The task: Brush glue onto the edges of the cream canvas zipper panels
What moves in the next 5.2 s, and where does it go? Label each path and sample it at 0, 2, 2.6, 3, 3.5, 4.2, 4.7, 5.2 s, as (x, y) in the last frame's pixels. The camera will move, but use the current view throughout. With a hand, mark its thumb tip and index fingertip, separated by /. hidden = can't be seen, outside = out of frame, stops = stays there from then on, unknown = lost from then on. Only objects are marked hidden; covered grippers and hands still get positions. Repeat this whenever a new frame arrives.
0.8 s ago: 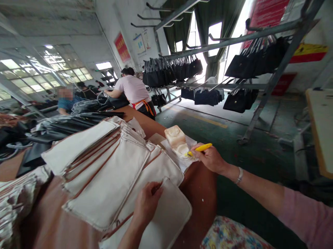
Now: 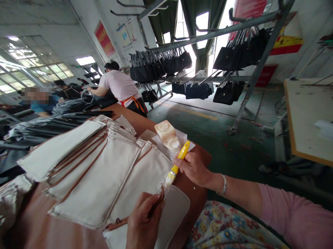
yellow-handled glue brush: (177, 163) (171, 170) (187, 159) (177, 135) (178, 146) (186, 148) (218, 120) (182, 134)
cream canvas zipper panel: (153, 221) outside stops
cream canvas zipper panel: (96, 183) (96, 183) (108, 179) (152, 200) (169, 207) (171, 218) (169, 224) (156, 191)
left hand: (163, 203)/(164, 199) (6, 237)/(1, 231) (109, 146)/(106, 151) (146, 175)/(149, 167) (162, 188)/(165, 184) (168, 203)/(169, 206) (133, 167)/(149, 188) (140, 176)/(139, 180)
right hand: (175, 161)/(179, 166) (169, 162)/(175, 168) (186, 149)/(187, 155) (174, 127)/(175, 133) (172, 143)/(174, 149) (179, 147)/(184, 154) (221, 110)/(219, 117) (178, 136)/(178, 138)

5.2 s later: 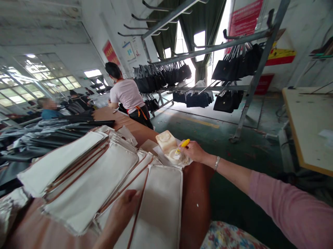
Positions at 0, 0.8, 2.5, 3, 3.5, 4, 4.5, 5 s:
yellow-handled glue brush: (183, 146) (187, 147) hidden hidden (173, 182) (203, 163) (187, 151) (182, 158)
cream canvas zipper panel: (156, 209) (164, 213) outside hidden outside hidden hidden hidden
cream canvas zipper panel: (133, 185) (133, 185) (133, 185) (133, 185) (133, 185) (140, 200) (161, 198) (163, 209)
left hand: (140, 192)/(139, 196) (157, 186)/(159, 181) outside outside outside (149, 166)/(145, 167) (165, 174)/(166, 172) (172, 186)/(174, 185)
right hand: (179, 148)/(179, 150) (186, 143)/(184, 148) unknown

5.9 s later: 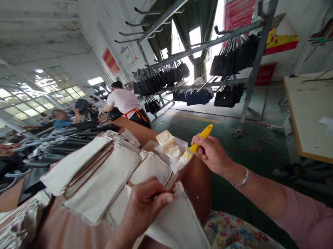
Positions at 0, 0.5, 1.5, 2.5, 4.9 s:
yellow-handled glue brush: (194, 147) (194, 144) (183, 155) (181, 160) hidden
cream canvas zipper panel: (172, 221) (162, 212) (170, 205) (172, 221) outside
right hand: (194, 139)/(194, 146) (193, 138)/(193, 142) (181, 157)/(180, 158) (179, 154)/(181, 160) unknown

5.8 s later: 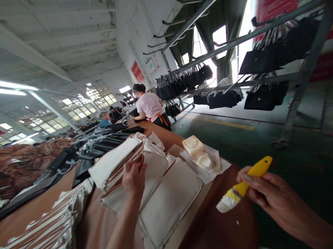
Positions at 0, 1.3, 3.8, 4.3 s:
yellow-handled glue brush: (245, 185) (212, 179) (260, 167) (220, 165)
cream canvas zipper panel: (138, 183) (206, 241) (188, 230) (192, 223)
left hand: (144, 164)/(141, 167) (193, 206)/(193, 205) (150, 215)/(151, 213) (192, 185)/(188, 187)
right hand: (243, 176)/(239, 180) (210, 168)/(213, 178) (259, 156)/(257, 163) (219, 159)/(221, 165)

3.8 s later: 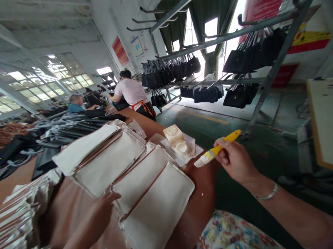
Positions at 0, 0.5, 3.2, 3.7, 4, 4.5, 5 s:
yellow-handled glue brush: (217, 149) (190, 150) hidden hidden (176, 173) (205, 153) (184, 140)
cream canvas zipper panel: (158, 205) (163, 200) hidden outside outside hidden hidden
cream canvas zipper panel: (140, 176) (140, 176) (140, 176) (140, 176) (140, 176) (145, 179) (152, 175)
left hand: (121, 197)/(123, 196) (167, 169)/(163, 171) outside outside unknown
right hand: (218, 140)/(217, 146) (190, 144)/(192, 150) unknown

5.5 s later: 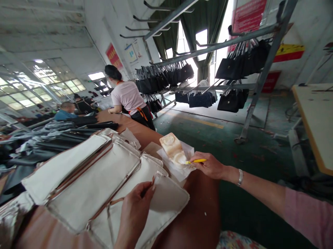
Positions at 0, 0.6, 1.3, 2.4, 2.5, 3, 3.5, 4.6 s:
yellow-handled glue brush: (194, 161) (188, 161) (195, 186) (234, 151) (224, 156) (193, 152) (190, 161) (179, 187)
cream canvas zipper panel: (151, 211) (165, 217) (165, 230) outside outside (151, 238) (153, 237) outside
left hand: (155, 185)/(154, 185) (166, 198)/(166, 194) (177, 222)/(180, 219) unknown
right hand: (193, 164)/(191, 165) (183, 164)/(184, 168) (191, 179)/(195, 186) (233, 142)/(231, 147) (223, 147)/(222, 152) (191, 152)/(190, 154) (189, 163)/(186, 163) (177, 184)/(178, 188)

